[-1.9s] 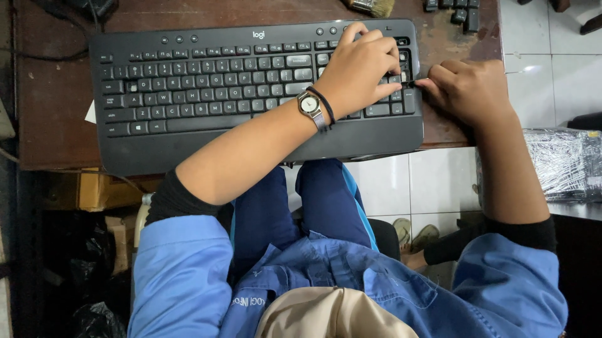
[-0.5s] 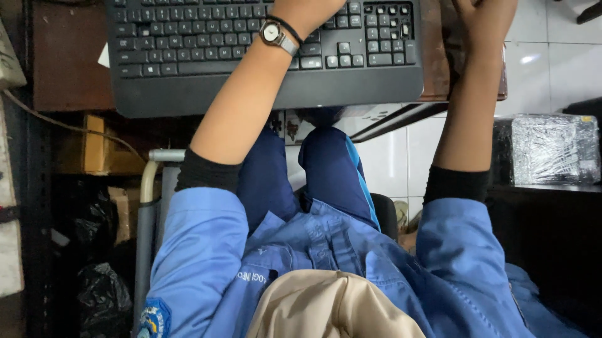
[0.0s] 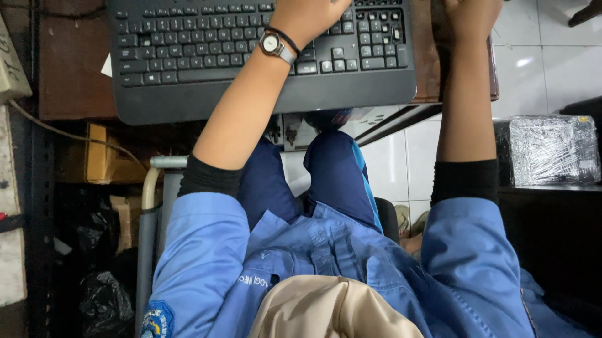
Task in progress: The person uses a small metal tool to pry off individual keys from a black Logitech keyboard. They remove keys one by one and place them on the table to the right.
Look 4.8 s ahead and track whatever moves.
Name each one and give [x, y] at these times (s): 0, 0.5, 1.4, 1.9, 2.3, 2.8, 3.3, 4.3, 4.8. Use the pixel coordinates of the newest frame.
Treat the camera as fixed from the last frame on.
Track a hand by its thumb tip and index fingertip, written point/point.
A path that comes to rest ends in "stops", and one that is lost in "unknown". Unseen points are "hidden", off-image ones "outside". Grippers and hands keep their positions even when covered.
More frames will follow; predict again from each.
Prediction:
thin metal prying tool: hidden hidden [442, 32] [432, 37] [420, 33] [401, 26] outside hidden hidden
small square black keycap: hidden hidden hidden [376, 37] [376, 0] [373, 7] outside hidden hidden
right hand: outside/[471, 5] [450, 5]/[458, 13] [396, 37]/[424, 36] [395, 37]/[424, 47] outside/[451, 3] [383, 23]/[377, 6] outside [449, 3]/[475, 2] outside/[481, 3]

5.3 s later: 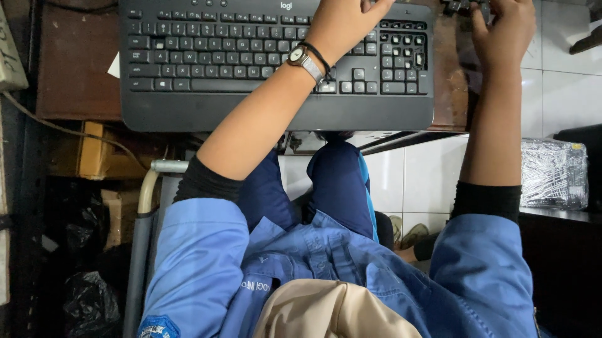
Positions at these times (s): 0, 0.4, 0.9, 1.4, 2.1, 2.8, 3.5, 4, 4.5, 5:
thin metal prying tool: hidden hidden [494, 17] [505, 21] [500, 23] [496, 21] [511, 2] [511, 5] stops
left hand: outside/[358, 18] outside/[359, 18] outside/[360, 16] [389, 0]/[357, 19] outside/[358, 19] [392, 1]/[374, 13] [393, 33]/[389, 36] stops
right hand: [473, 9]/[490, 19] [475, 16]/[472, 1] [467, 23]/[473, 12] [477, 25]/[484, 13] [464, 14]/[473, 7] [462, 11]/[473, 1] [490, 8]/[492, 7] [490, 15]/[484, 9] [490, 20]/[482, 13] [488, 22]/[480, 15]

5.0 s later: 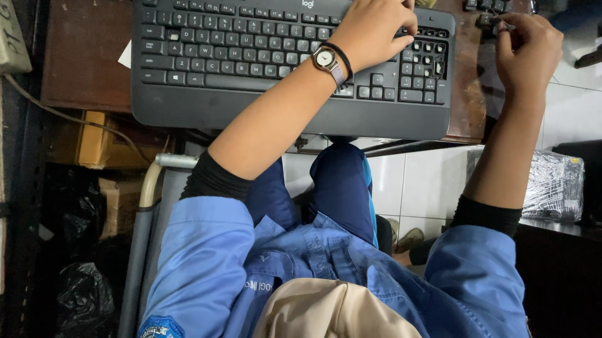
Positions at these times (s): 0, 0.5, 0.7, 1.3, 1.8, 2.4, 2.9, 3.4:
thin metal prying tool: [529, 17] [511, 30] [503, 35] [480, 52] [478, 58] [486, 45] [480, 59] [480, 53]
left hand: [413, 35]/[408, 35] [412, 33]/[408, 34] [411, 33]/[409, 37] [415, 53]/[408, 47] [414, 57]/[404, 49] stops
right hand: [506, 30]/[498, 22] [500, 28]/[496, 17] [475, 31]/[477, 27] [430, 59]/[449, 51] [429, 55]/[457, 67] [425, 50]/[456, 57] [423, 54]/[448, 64] [419, 50]/[448, 58]

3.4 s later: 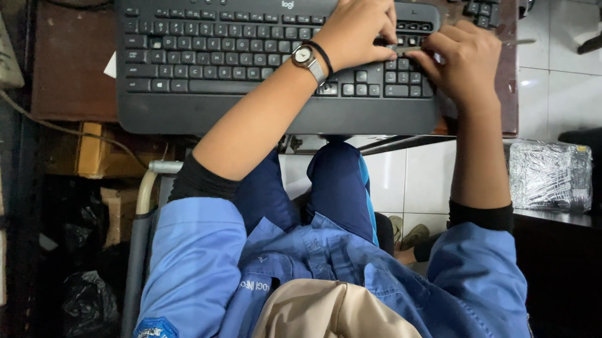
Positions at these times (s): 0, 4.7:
thin metal prying tool: [466, 46] [501, 11]
left hand: [397, 55]/[392, 44] outside
right hand: [405, 47]/[434, 53] [461, 15]/outside

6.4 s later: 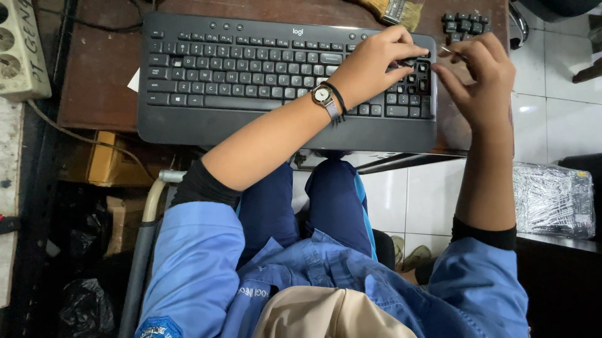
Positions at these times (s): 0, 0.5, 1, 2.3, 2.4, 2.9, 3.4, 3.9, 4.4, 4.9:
thin metal prying tool: [470, 61] [487, 50] [494, 54] [467, 83] [463, 87] [463, 87] [463, 87] [461, 65] [480, 62] [483, 59]
small square black keycap: [410, 62] [434, 42] [462, 56] [456, 47] stops
small square black keycap: hidden hidden hidden hidden hidden [397, 60] [425, 65] [434, 61] hidden hidden
left hand: [413, 72]/[429, 52] [423, 66]/outside [419, 51]/outside [401, 92]/[397, 83] [401, 90]/[397, 82] [416, 78]/[428, 50] [409, 75]/[439, 11] [404, 85]/[443, 24] [407, 53]/[423, 10] [407, 49]/[425, 41]
right hand: [433, 63]/[448, 54] [434, 48]/[446, 32] [466, 59]/[472, 49] [412, 86]/[436, 90] [413, 86]/[436, 92] [440, 70]/[460, 52] [437, 72]/[430, 59] [431, 69]/[446, 57] [454, 63]/[459, 48] [456, 57]/[454, 45]

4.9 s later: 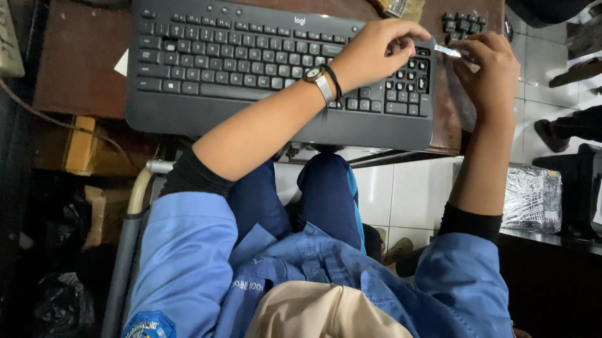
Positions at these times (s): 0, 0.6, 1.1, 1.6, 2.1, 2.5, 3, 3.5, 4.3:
thin metal prying tool: [480, 64] [486, 68] [488, 69] [487, 82] [486, 99] [471, 84] [500, 105] [486, 123] [491, 114]
left hand: [410, 50]/[428, 44] [410, 68]/[426, 70] [409, 69]/[426, 70] [413, 99]/[416, 81] [414, 118]/[407, 97] [407, 111]/[402, 96] [412, 122]/[412, 95] [416, 123]/[409, 100] [417, 123]/[412, 99]
right hand: [454, 61]/[452, 49] [459, 61]/[461, 52] [459, 60]/[463, 51] [456, 73]/[464, 86] [427, 96]/[453, 113] [438, 98]/[436, 112] [432, 106]/[452, 115] [436, 105]/[452, 117] [426, 103]/[454, 118]

